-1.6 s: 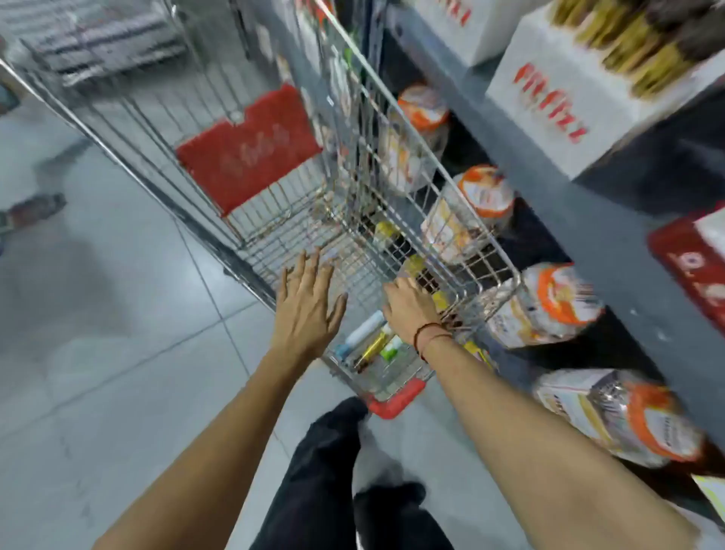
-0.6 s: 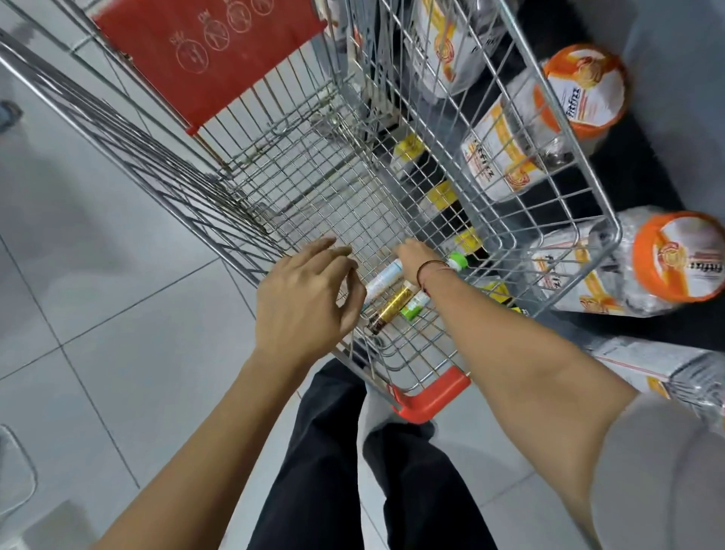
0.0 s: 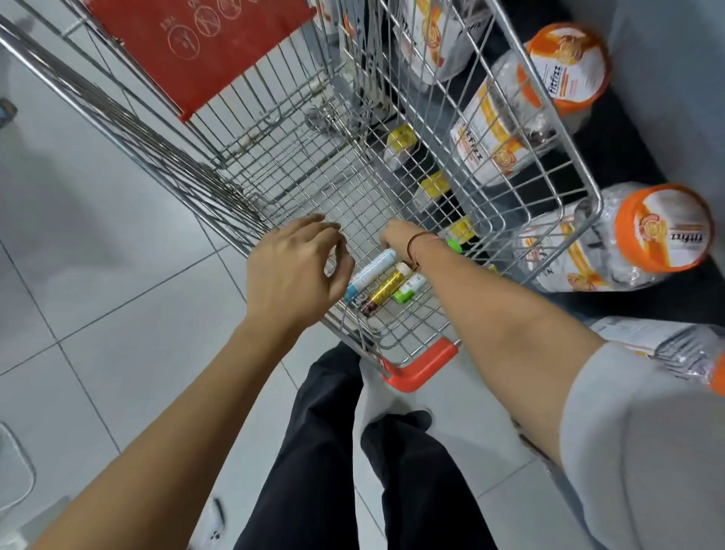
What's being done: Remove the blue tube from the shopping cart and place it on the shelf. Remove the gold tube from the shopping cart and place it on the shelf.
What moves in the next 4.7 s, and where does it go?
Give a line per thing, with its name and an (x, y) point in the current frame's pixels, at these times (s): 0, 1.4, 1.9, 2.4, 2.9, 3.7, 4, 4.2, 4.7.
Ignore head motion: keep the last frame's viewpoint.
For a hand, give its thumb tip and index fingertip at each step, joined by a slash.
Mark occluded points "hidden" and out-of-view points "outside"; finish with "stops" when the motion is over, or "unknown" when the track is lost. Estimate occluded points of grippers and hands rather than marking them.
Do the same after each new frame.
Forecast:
blue tube: (372, 272) hidden hidden hidden hidden hidden outside hidden outside
left hand: (344, 249)/(338, 249) outside outside outside outside outside outside outside (486, 217)/(497, 152)

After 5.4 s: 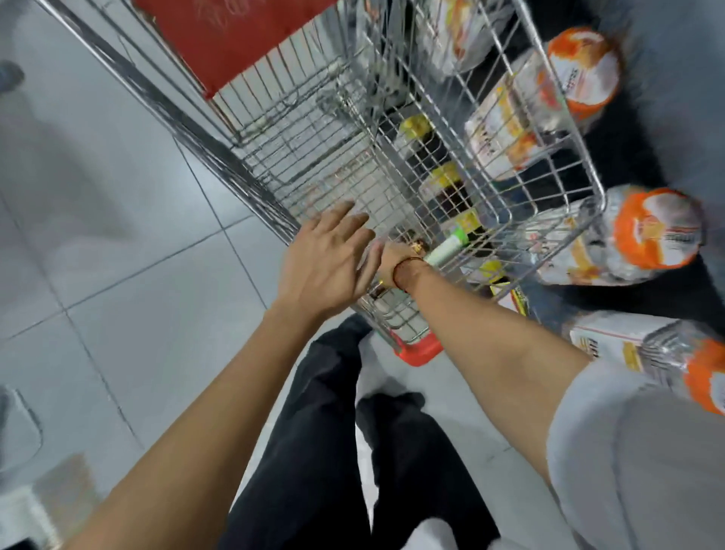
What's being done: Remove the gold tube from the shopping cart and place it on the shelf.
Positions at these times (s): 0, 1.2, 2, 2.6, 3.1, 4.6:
gold tube: (399, 264) (439, 242) outside outside outside outside
left hand: (380, 238)/(363, 243) (382, 244)/(372, 232) outside outside outside outside
right hand: (378, 259)/(378, 250) (451, 227)/(440, 220) outside unknown

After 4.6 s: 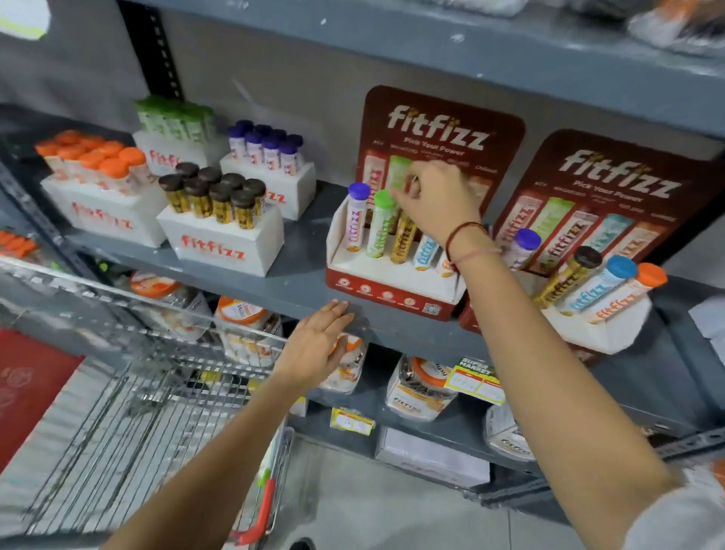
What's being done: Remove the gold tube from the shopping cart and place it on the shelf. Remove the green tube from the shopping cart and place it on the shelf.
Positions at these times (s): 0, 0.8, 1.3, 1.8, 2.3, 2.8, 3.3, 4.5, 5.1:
green tube: (270, 456) (270, 456) (273, 454) (261, 458) (241, 395) (399, 304) (540, 294) (568, 285) (562, 282)
left hand: (343, 337)/(348, 314) (194, 490)/(188, 473) (192, 482)/(189, 481) (191, 484)/(192, 485) (195, 483)/(191, 469) (334, 367)/(338, 347) (442, 364)/(450, 334) stops
right hand: (392, 188)/(405, 186) (251, 430)/(257, 421) (266, 409)/(267, 410) (252, 423)/(260, 418) (233, 367)/(240, 352) (389, 284)/(406, 263) (565, 273)/(563, 249) (586, 261)/(586, 243) (590, 267)/(574, 249)

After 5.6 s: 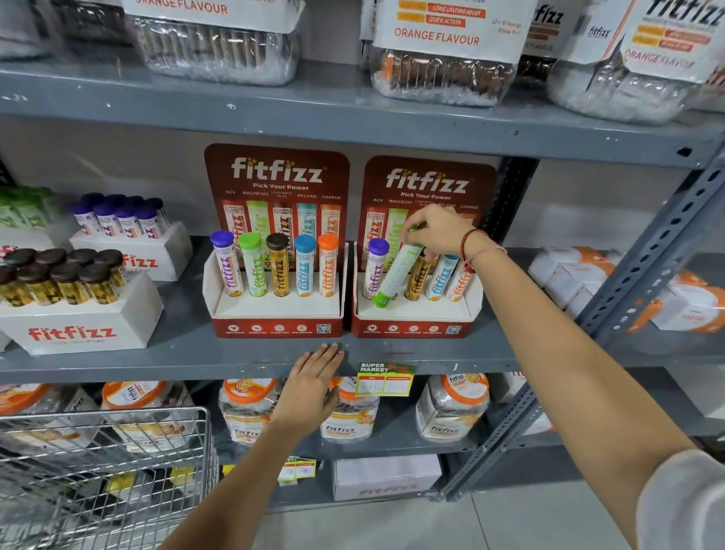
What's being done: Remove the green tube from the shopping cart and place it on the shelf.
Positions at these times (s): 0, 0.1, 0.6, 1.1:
right hand: (405, 235)/(399, 239) (406, 238)/(400, 240) (402, 237)/(423, 246) (397, 225)/(426, 232)

